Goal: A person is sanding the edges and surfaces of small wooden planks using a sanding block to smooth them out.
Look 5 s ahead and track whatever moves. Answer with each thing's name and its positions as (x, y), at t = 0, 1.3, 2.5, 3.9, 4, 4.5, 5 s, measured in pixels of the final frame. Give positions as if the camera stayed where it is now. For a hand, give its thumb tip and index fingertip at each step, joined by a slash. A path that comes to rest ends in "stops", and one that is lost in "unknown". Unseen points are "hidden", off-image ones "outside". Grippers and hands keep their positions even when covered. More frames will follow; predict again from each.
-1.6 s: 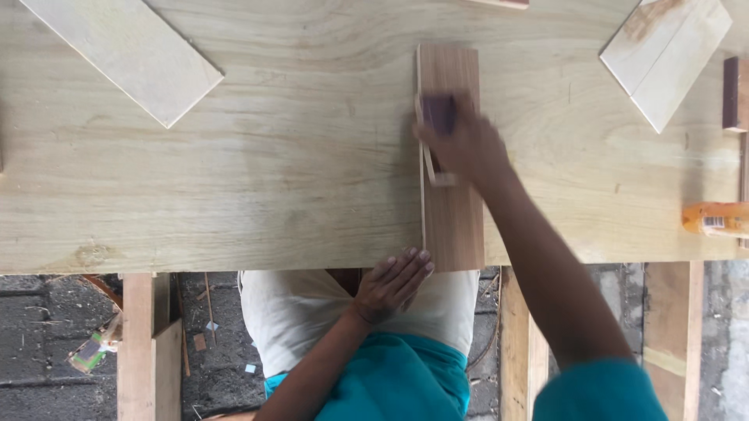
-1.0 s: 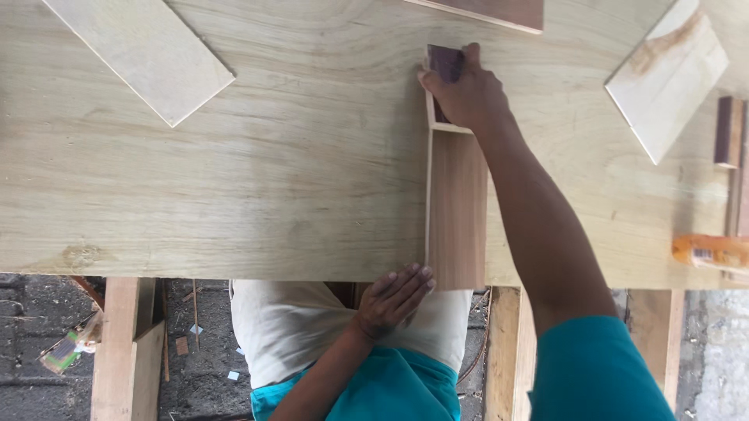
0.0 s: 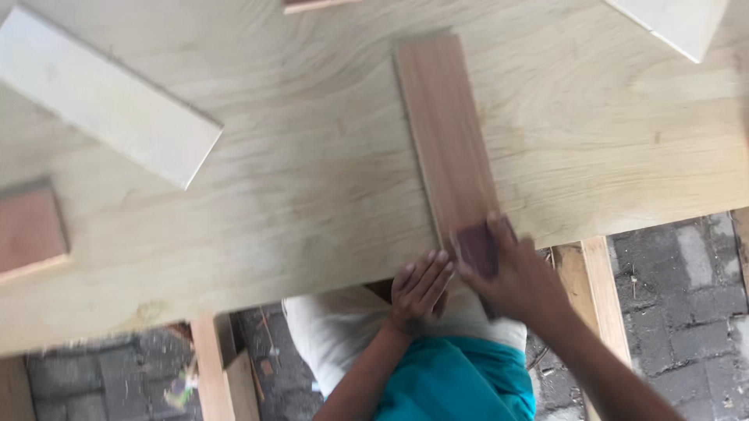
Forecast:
maroon sanding block: (482, 264) (448, 152) (499, 269) (413, 76) (412, 83) (418, 105) (491, 267)
light brown veneered plank: (451, 158) (444, 145) (442, 130) (443, 163) (445, 165) (444, 154) (447, 158)
left hand: (446, 291)/(455, 263) (446, 272)/(446, 259) (452, 264)/(448, 244) (447, 271)/(444, 261) (445, 271)/(443, 260) (446, 268)/(445, 258) (453, 274)/(442, 261)
right hand: (449, 259)/(483, 205) (421, 155)/(450, 112) (470, 275)/(500, 227) (383, 80)/(413, 76) (381, 92)/(413, 83) (389, 105)/(420, 90) (467, 271)/(490, 224)

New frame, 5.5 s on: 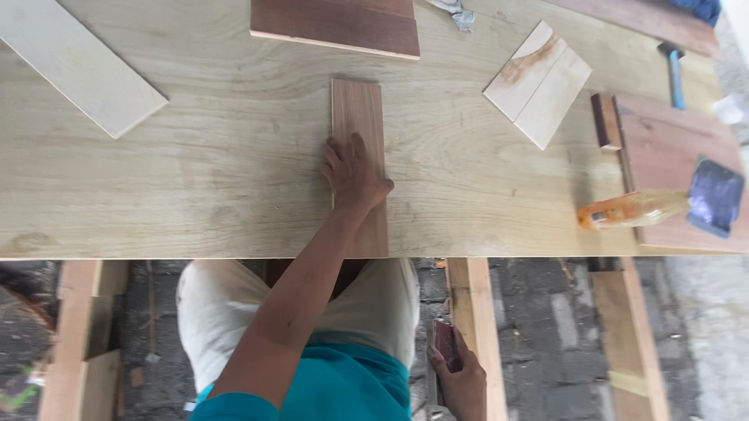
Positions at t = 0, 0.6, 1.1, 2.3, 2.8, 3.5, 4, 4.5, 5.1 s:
maroon sanding block: (442, 360) (441, 351) (447, 316) (331, 214) (289, 105) (280, 116) (424, 195) (420, 192) (429, 199)
light brown veneered plank: (359, 167) (344, 170) (293, 180) (245, 149) (239, 153) (227, 164) (221, 173) (287, 163) (293, 229)
left hand: (389, 186)/(355, 137) (363, 219)/(376, 177) (342, 265)/(362, 262) (302, 268)/(298, 258) (298, 263)/(298, 256) (291, 274)/(296, 259) (324, 130)/(287, 108) (328, 91)/(287, 74) (195, 110)/(184, 73)
right hand: (433, 350)/(457, 326) (429, 345)/(454, 316) (434, 310)/(457, 279) (310, 195)/(323, 187) (266, 98)/(289, 84) (260, 118)/(282, 109) (406, 193)/(432, 168) (403, 188)/(433, 168) (347, 312)/(351, 247)

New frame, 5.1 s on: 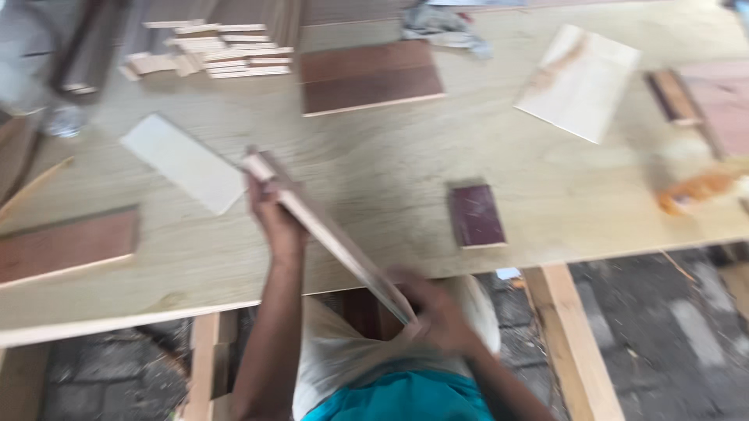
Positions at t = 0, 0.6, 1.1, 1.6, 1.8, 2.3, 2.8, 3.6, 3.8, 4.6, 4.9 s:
light brown veneered plank: (331, 237) (276, 280) (181, 356) (156, 319) (184, 249) (162, 45) outside (151, 3) (151, 3) hidden hidden
reddish-brown plywood plank: (64, 246) (64, 246) (64, 246) (64, 246) (64, 246) (64, 246) (64, 246) (64, 246) outside (321, 255) (342, 252)
left hand: (268, 175)/(259, 151) (344, 257)/(342, 259) (320, 317)/(331, 306) (274, 295)/(292, 291) (263, 285)/(274, 290) (242, 251)/(232, 250) (239, 252)/(218, 251) (227, 257)/(215, 261) (234, 260)/(225, 266) (191, 266)/(192, 259) (234, 261)/(221, 250)
right hand: (404, 321)/(401, 264) (399, 295)/(403, 279) unknown

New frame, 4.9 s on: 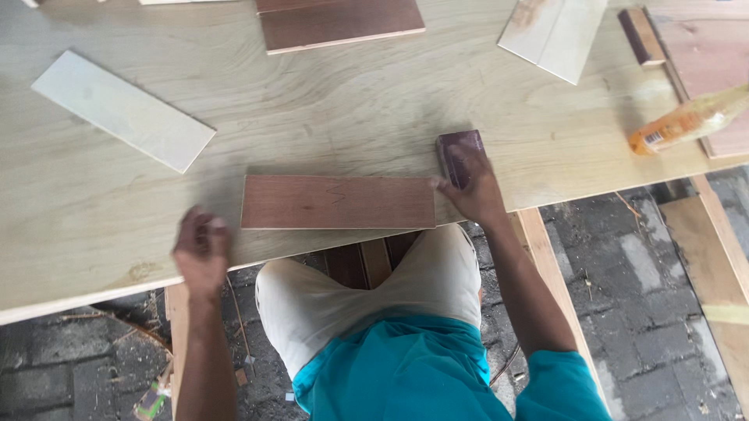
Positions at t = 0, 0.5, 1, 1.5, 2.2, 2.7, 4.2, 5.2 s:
maroon sanding block: (463, 160) (521, 151) stops
reddish-brown plywood plank: (338, 202) (356, 209) (362, 210) (362, 212) (380, 221) stops
thin wood-grain veneer strip with white back: (123, 111) (123, 111) (123, 111) (123, 111) (123, 111) (121, 108) (381, 205) (378, 203)
left hand: (220, 220)/(203, 209) (295, 243)/(258, 217) (289, 255)/(285, 188) (288, 258)/(280, 193) (293, 232)/(245, 183) (198, 154)/(172, 122) (351, 251)/(344, 193) (353, 252)/(343, 169)
right hand: (431, 191)/(448, 150) (488, 171)/(517, 134) (451, 236)/(444, 175) (458, 228)/(446, 169) (455, 234)/(455, 174) (501, 260)/(527, 212) (491, 218)/(475, 208) (485, 197)/(478, 195)

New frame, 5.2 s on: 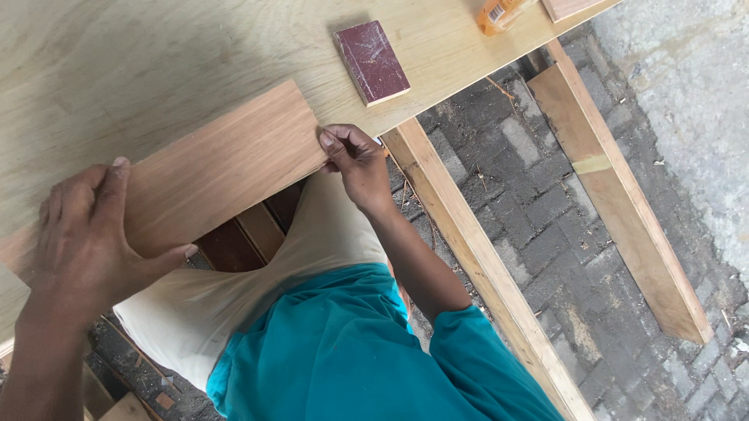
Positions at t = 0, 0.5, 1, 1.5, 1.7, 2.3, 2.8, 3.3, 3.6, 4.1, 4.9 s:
thin wood-grain veneer strip with white back: (176, 193) (171, 187) (163, 184) (163, 195) (166, 196) (168, 198) (168, 200) (167, 199) (165, 199) (164, 199) (171, 193)
left hand: (188, 255)/(117, 159) (177, 248)/(113, 164) (175, 246)/(115, 162) (186, 243)/(136, 167) (189, 243)/(142, 170) (191, 244)/(145, 173) (192, 243)/(146, 171) (191, 242)/(146, 170) (193, 242)/(144, 170) (194, 243)/(145, 170) (182, 244)/(144, 171)
right hand: (325, 138)/(320, 136) (315, 143)/(314, 138) (308, 142)/(323, 132) (318, 159)/(333, 138) (317, 161)/(333, 139) (316, 161)/(337, 141) (317, 161)/(338, 143) (318, 162)/(338, 144) (316, 163)/(337, 145) (315, 163)/(336, 151) (318, 162)/(332, 141)

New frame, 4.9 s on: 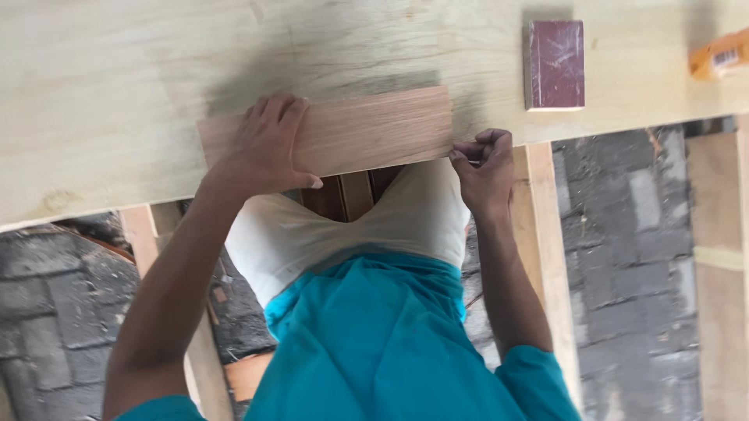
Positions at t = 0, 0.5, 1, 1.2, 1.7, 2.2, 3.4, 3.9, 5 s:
left hand: (314, 185)/(308, 105) (319, 184)/(310, 110) (318, 185)/(309, 114) (321, 184)/(310, 115) (324, 184)/(316, 111) (324, 185)/(315, 112) (323, 186)/(312, 113) (320, 180)/(313, 108) (245, 194)/(231, 126)
right hand: (456, 153)/(481, 138) (455, 154)/(484, 143) (455, 155)/(481, 146) (455, 154)/(480, 145) (429, 174)/(418, 98) (439, 168)/(406, 84) (447, 134)/(470, 114) (411, 173)/(391, 113) (415, 167)/(393, 90)

